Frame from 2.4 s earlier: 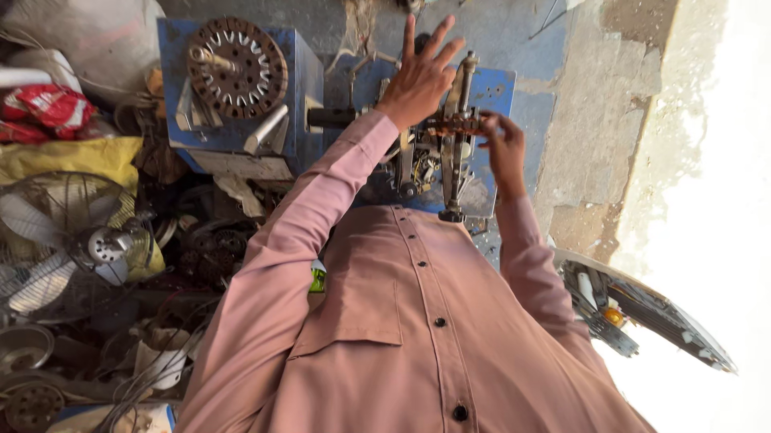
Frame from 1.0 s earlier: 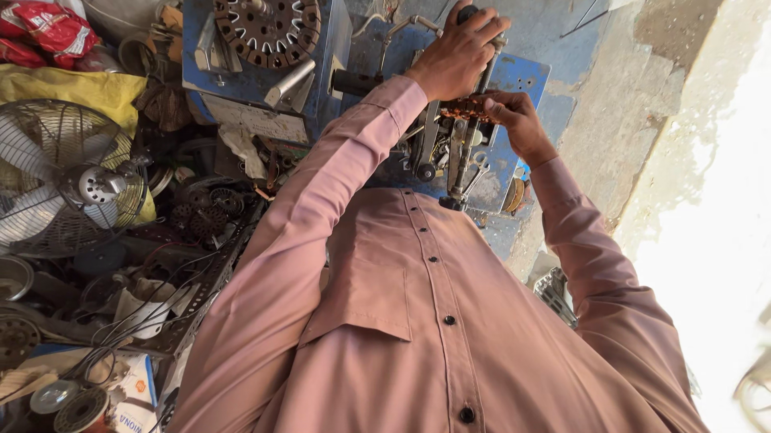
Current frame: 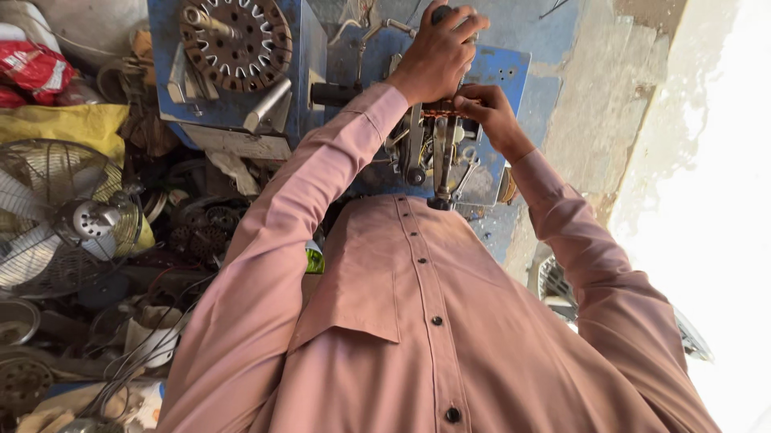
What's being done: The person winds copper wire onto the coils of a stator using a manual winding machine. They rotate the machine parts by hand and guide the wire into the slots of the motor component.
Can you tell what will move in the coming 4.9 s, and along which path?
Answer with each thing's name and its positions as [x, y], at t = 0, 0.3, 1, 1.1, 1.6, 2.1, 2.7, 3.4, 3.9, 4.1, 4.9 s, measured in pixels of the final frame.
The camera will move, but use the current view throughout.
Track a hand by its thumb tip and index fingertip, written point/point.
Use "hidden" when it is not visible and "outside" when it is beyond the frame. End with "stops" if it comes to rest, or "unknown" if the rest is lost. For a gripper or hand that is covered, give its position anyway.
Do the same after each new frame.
copper-wound stator on shaft: [448, 109] [445, 111] [465, 111] [462, 114] [458, 114] [449, 107] [457, 110] [455, 109] stops
left hand: [467, 64]/[461, 63] [463, 70]/[457, 71] [67, 96]/[60, 74] [128, 104]/[142, 82] [127, 146]/[136, 147] [210, 169]/[157, 172] [325, 183]/[351, 180] [313, 162]/[330, 159] [213, 166]/[216, 163] [149, 120]/[158, 101] [157, 95]/[168, 85]
right hand: [453, 105]/[448, 108] [450, 106]/[447, 103] [509, 70]/[487, 70] [496, 70]/[478, 72] [487, 73]/[476, 82] [473, 75]/[476, 76] [453, 80]/[457, 69] [449, 88]/[453, 71] [450, 87]/[453, 69] [450, 88]/[453, 69] [446, 85]/[445, 71]

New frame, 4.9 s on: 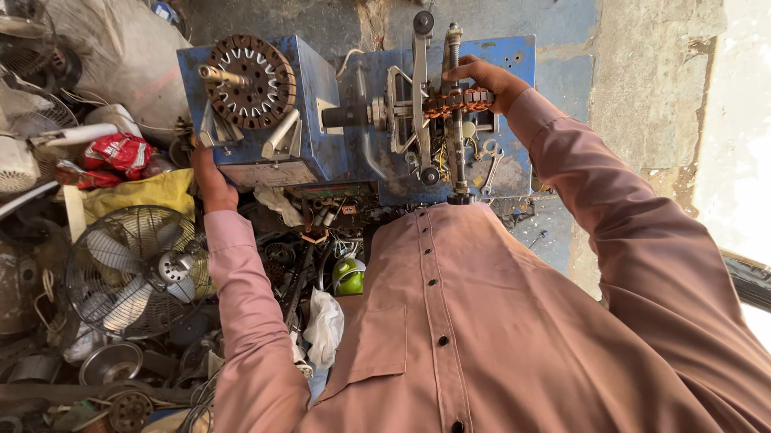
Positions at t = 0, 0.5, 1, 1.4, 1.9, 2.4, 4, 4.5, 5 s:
copper-wound stator on shaft: [459, 102] [456, 100] [455, 100] [453, 100] [452, 101] [453, 102] [452, 102] [455, 102] [441, 108]
left hand: [201, 142]/[210, 132] [200, 141]/[208, 128] [197, 137]/[207, 125] [196, 138]/[202, 131] [196, 138]/[207, 128] [195, 137]/[208, 131] [196, 136]/[209, 130] [198, 136]/[210, 127] [187, 153]/[194, 142]
right hand: [448, 77]/[448, 65] [444, 75]/[445, 65] [443, 73]/[443, 68] [441, 71]/[441, 67] [441, 72]/[441, 69] [441, 73]/[441, 71] [441, 73]/[440, 71] [445, 73]/[445, 67] [441, 97]/[431, 75]

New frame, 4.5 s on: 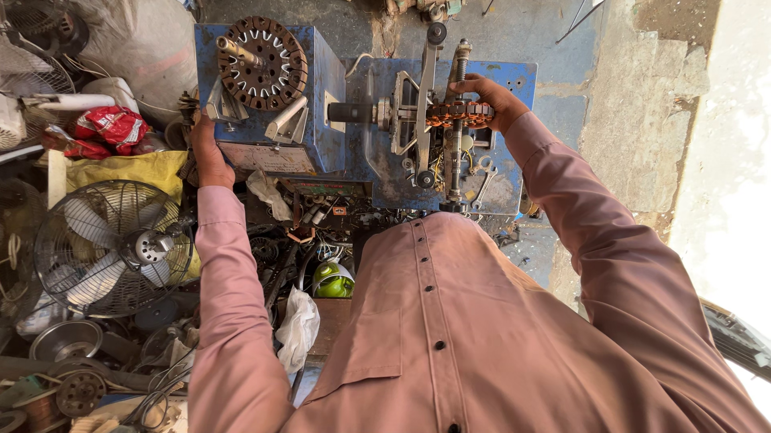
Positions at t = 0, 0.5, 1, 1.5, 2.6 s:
copper-wound stator on shaft: [460, 114] [445, 118] [453, 121] [463, 134] [463, 139]
left hand: [205, 113]/[217, 107] [190, 130]/[197, 120] [201, 132]/[208, 125] [207, 149]/[210, 145] [199, 148]/[204, 140]
right hand: [454, 85]/[453, 81] [447, 107]/[439, 87] [450, 100]/[446, 87] [459, 99]/[456, 89] [457, 105]/[456, 97]

